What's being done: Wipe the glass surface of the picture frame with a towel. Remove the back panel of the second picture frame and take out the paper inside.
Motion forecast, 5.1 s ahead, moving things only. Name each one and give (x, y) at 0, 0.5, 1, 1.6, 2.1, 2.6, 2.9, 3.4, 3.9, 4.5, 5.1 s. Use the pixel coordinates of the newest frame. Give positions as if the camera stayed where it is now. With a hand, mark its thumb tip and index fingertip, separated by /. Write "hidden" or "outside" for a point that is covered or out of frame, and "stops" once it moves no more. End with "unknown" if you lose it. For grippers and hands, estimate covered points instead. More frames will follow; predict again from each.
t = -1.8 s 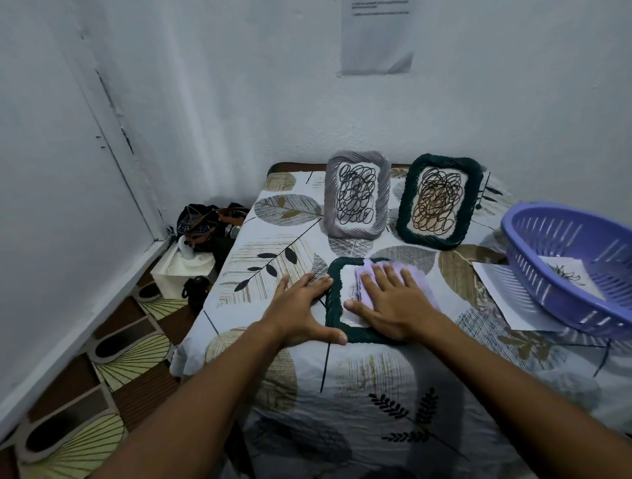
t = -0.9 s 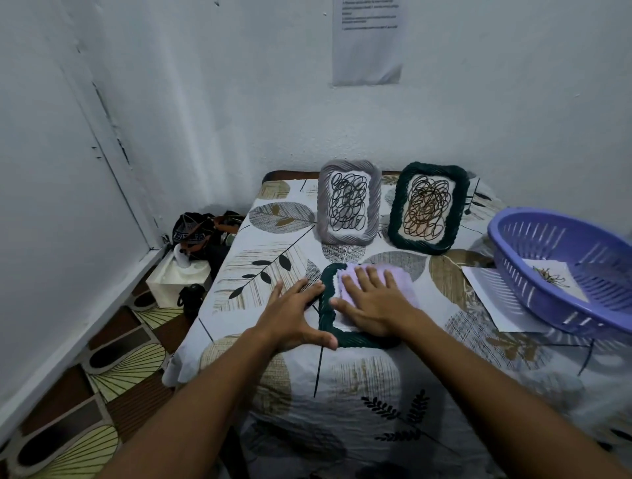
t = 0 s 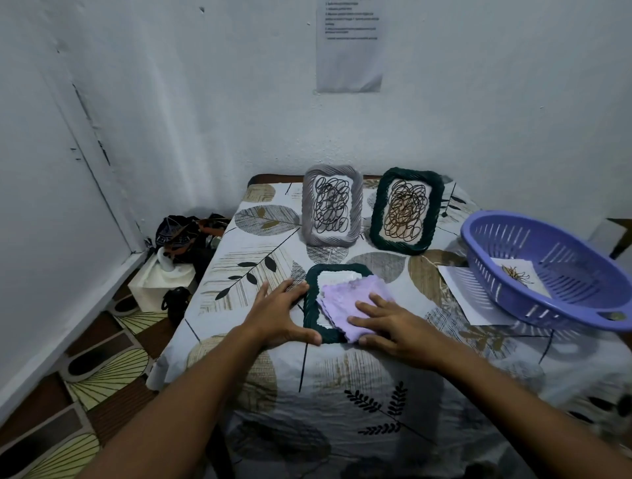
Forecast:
lilac towel: (355, 305) (366, 277) (301, 292) (232, 311) stops
green picture frame with pale picture: (341, 303) (339, 312) (339, 312) (339, 312) (339, 312) (339, 312) (347, 303) (336, 254) (316, 248) (277, 216) (253, 203)
left hand: (327, 344)/(309, 280) (335, 311)/(336, 270) (279, 277)/(279, 268) (218, 298)/(213, 294) (215, 289)/(205, 287) (314, 266)/(305, 272) (325, 266)/(317, 279) (293, 247)/(286, 240) (270, 235)/(287, 244) (239, 210)/(265, 212) (227, 193)/(240, 204)
right hand: (357, 339)/(348, 315) (402, 243)/(362, 253) (319, 269)/(309, 265) (252, 298)/(269, 295) (255, 296)/(279, 293) (366, 266)/(370, 276) (364, 282)/(368, 292) (370, 249)/(368, 237) (354, 242)/(351, 229) (314, 208)/(310, 196) (287, 241)/(279, 227)

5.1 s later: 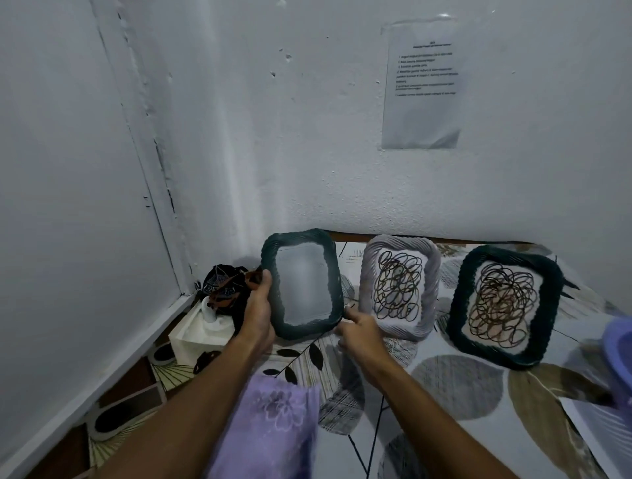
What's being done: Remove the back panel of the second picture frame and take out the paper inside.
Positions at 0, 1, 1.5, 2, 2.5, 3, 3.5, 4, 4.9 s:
gray picture frame: (399, 286) (399, 286) (399, 286) (399, 286) (402, 295) (422, 386) (452, 446) outside (412, 462)
brown cardboard back panel: hidden hidden hidden hidden hidden hidden hidden (430, 454) (405, 438)
white paper sheet: (399, 286) (399, 286) (399, 286) (399, 286) (402, 295) (419, 381) hidden hidden hidden
clear pane with black scribbles: (399, 286) (399, 286) (399, 286) (399, 286) (402, 295) (419, 381) hidden hidden hidden
left hand: (273, 266)/(288, 274) (268, 271)/(287, 277) (261, 312)/(259, 324) (348, 290)/(349, 296) (364, 284)/(374, 294) (353, 374)/(350, 356) (430, 387)/(409, 372) (366, 397)/(367, 394) (341, 399)/(351, 406)
right hand: (339, 330)/(330, 309) (325, 337)/(332, 313) (342, 349)/(355, 319) (419, 317)/(427, 299) (433, 316)/(434, 301) (467, 405)/(464, 381) (461, 451)/(454, 424) (504, 421)/(483, 395) (469, 451)/(464, 440)

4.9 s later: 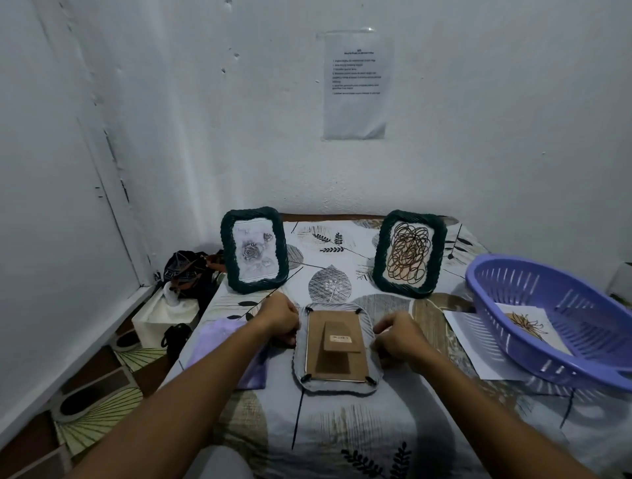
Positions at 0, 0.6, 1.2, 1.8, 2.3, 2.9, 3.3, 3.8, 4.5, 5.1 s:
gray picture frame: (336, 349) (337, 351) (337, 352) (336, 352) (336, 351) (337, 352) (337, 352) (337, 351) (335, 352) (317, 356)
brown cardboard back panel: (336, 345) (336, 345) (336, 345) (337, 346) (337, 352) (325, 369) stops
left hand: (291, 327)/(298, 330) (317, 303)/(309, 311) (309, 309)/(307, 311) (338, 326)/(309, 323) (335, 364)/(312, 338) (306, 375)/(292, 352) (304, 376)/(293, 352) (289, 374)/(291, 356) (299, 287)/(298, 311) (291, 285)/(279, 306)
right hand: (378, 345)/(376, 339) (355, 306)/(362, 316) (359, 308)/(360, 313) (339, 320)/(357, 309) (344, 355)/(367, 319) (366, 377)/(381, 371) (360, 383)/(377, 371) (377, 376)/(377, 370) (384, 338)/(377, 341) (362, 342)/(358, 349)

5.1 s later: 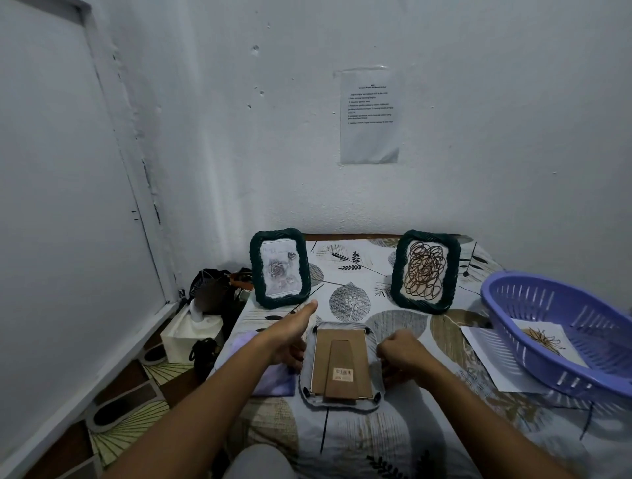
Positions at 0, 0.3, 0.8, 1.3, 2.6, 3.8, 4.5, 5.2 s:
brown cardboard back panel: (342, 363) (342, 363) (337, 361) (341, 357) (373, 340) (421, 366) (425, 370) (425, 370)
white paper sheet: hidden hidden hidden hidden (354, 359) (354, 359) (360, 357) (342, 353)
left hand: (317, 300)/(304, 320) (318, 303)/(307, 321) (316, 304)/(312, 325) (323, 314)/(318, 325) (350, 340)/(351, 330) (389, 410)/(392, 346) (371, 378)/(359, 322) (341, 392)/(326, 337)
right hand: (383, 354)/(380, 361) (365, 347)/(355, 355) (342, 360)/(348, 353) (356, 349)/(356, 346) (379, 349)/(388, 323) (420, 370)/(436, 343) (385, 354)/(379, 346) (364, 353)/(369, 340)

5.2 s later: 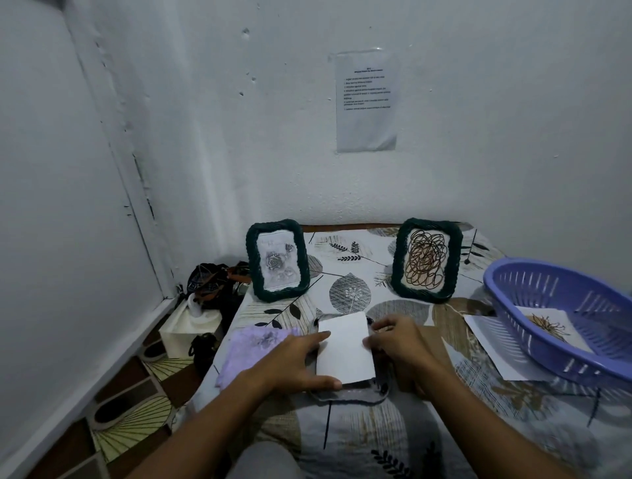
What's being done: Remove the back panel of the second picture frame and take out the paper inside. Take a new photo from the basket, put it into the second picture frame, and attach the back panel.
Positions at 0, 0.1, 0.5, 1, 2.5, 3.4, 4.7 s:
white paper sheet: (345, 349) (344, 348) (352, 347) (354, 341) (454, 335) (513, 349) (508, 360)
purple plastic basket: (565, 321) (565, 321) (565, 321) (565, 321) (590, 319) (587, 320) (575, 324)
left hand: (344, 386)/(327, 330) (345, 385)/(326, 330) (344, 382)/(327, 329) (334, 346)/(323, 309) (429, 330)/(427, 330) (492, 337)/(493, 333) (523, 313)/(507, 313)
right hand: (366, 345)/(371, 331) (362, 346)/(372, 331) (371, 346)/(372, 344) (375, 339)/(375, 338) (516, 334)/(506, 307) (521, 330)/(510, 300) (569, 350)/(584, 333)

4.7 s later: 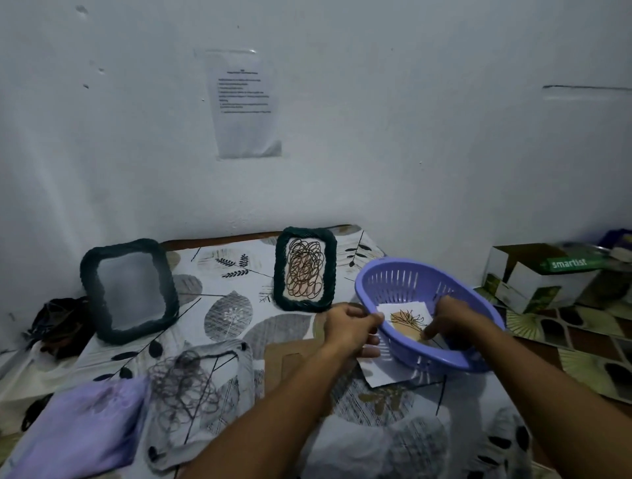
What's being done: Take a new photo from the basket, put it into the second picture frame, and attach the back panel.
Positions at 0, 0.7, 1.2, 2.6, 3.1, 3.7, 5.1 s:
photo of a plant in a vase: (409, 324) (414, 323) (410, 304) (224, 347) (228, 353) (233, 354) (241, 359)
clear pane with black scribbles: (184, 391) (184, 391) (184, 391) (184, 391) (185, 389) (190, 383) (200, 392)
left hand: (381, 315)/(370, 317) (383, 319)/(369, 319) (379, 283)/(376, 289) (150, 343)/(150, 336) (150, 374)/(154, 359) (147, 359)/(153, 346) (173, 361)/(179, 343)
right hand: (424, 341)/(435, 322) (441, 326)/(441, 320) (411, 287)/(410, 294) (245, 346)/(240, 331) (248, 352)/(244, 338) (253, 353)/(249, 338) (258, 357)/(254, 341)

